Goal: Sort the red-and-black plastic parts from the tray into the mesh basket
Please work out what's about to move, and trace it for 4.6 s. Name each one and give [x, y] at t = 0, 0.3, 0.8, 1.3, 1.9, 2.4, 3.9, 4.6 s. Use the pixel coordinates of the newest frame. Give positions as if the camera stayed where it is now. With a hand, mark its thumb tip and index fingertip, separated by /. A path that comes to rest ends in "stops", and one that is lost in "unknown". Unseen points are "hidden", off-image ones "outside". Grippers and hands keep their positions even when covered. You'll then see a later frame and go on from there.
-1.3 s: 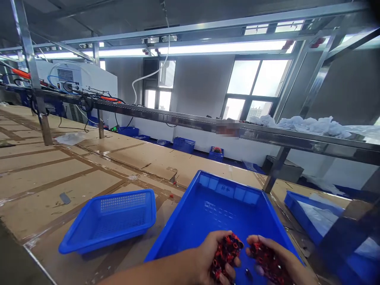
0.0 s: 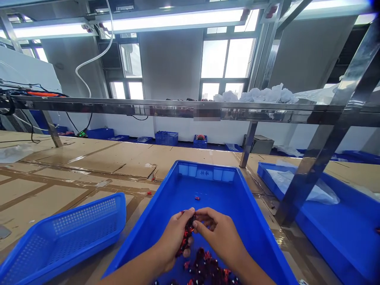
left hand: [195, 206]/[195, 220] [195, 207]/[198, 217] [192, 208]/[197, 215] [192, 210]/[200, 210] [189, 203]/[198, 203] [191, 208]/[200, 219] [186, 202]/[194, 232] [187, 203]/[192, 227]
right hand: [194, 223]/[193, 218] [195, 218]/[197, 217] [205, 210]/[199, 212] unknown

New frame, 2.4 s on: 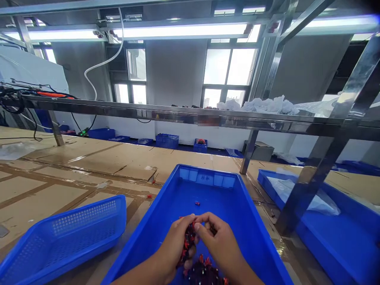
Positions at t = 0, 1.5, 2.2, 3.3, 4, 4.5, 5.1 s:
left hand: [194, 213]/[201, 224] [188, 207]/[196, 238] [189, 208]/[193, 232] [192, 216]/[198, 232] [191, 222]/[196, 233] [189, 221]/[191, 235] [191, 215]/[195, 227]
right hand: [199, 223]/[198, 227] [207, 218]/[203, 222] [202, 226]/[197, 227] [192, 240]/[190, 233] [197, 242]/[196, 237] [189, 240]/[187, 238] [194, 229]/[194, 230]

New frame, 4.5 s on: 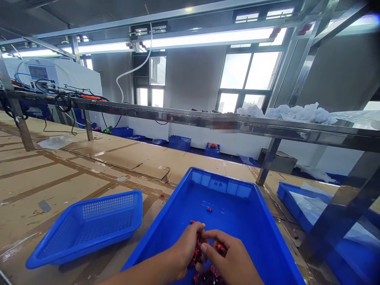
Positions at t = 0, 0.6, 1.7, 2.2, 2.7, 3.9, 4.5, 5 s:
handful of red-and-black plastic parts: [197, 250] [200, 244] [195, 249] [198, 253] [202, 258] [203, 246] stops
left hand: [204, 225]/[206, 240] [207, 219]/[210, 233] [199, 217]/[200, 235] unknown
right hand: [204, 244]/[202, 242] [210, 234]/[209, 235] [198, 261]/[194, 244] [202, 256]/[202, 250] [202, 252]/[200, 242] [207, 246]/[200, 236] [221, 231]/[215, 227] [219, 235]/[214, 231]

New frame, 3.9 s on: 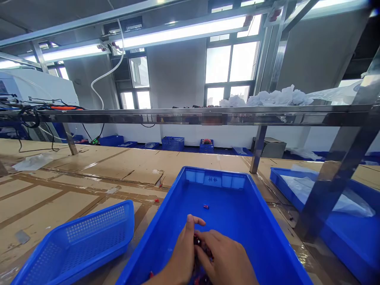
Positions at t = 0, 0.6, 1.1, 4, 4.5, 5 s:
handful of red-and-black plastic parts: [197, 249] [192, 251] [194, 252] [187, 245] [188, 251] [185, 241]
left hand: [192, 215]/[204, 225] [207, 223]/[208, 229] [200, 214]/[202, 242] [188, 214]/[196, 229] [192, 219]/[196, 236] [191, 217]/[193, 227]
right hand: [202, 249]/[194, 239] [213, 231]/[206, 228] [212, 235]/[206, 231] [189, 265]/[181, 243] [190, 251]/[183, 247] [195, 237]/[188, 231]

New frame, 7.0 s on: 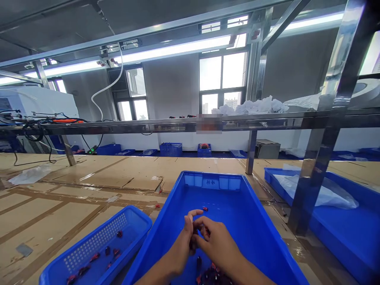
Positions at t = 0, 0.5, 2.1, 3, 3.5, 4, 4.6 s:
blue mesh basket: [98, 250] [98, 250] [98, 250] [98, 250] [98, 258] [98, 265] [96, 261]
handful of red-and-black plastic parts: [192, 243] [192, 233] [191, 239] [192, 244] hidden hidden hidden
handful of red-and-black plastic parts: hidden hidden hidden hidden outside [217, 276] [211, 256]
left hand: [187, 214]/[203, 214] [191, 235]/[200, 213] [196, 224]/[210, 240] [199, 223]/[201, 235] unknown
right hand: [197, 238]/[192, 232] [200, 223]/[200, 220] [196, 238]/[185, 227] [195, 227]/[185, 219] [199, 259]/[212, 270] outside [193, 236]/[192, 244]

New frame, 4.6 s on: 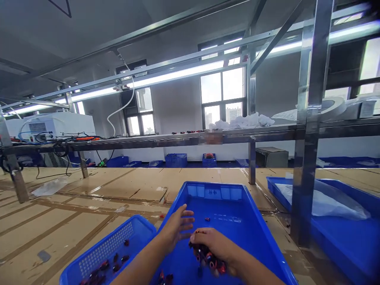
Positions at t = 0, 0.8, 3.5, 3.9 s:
handful of red-and-black plastic parts: [207, 256] [194, 244] hidden [181, 250]
right hand: [191, 238]/[190, 246] [193, 241]/[185, 230] [107, 239]/[118, 246] [165, 233]/[173, 241]

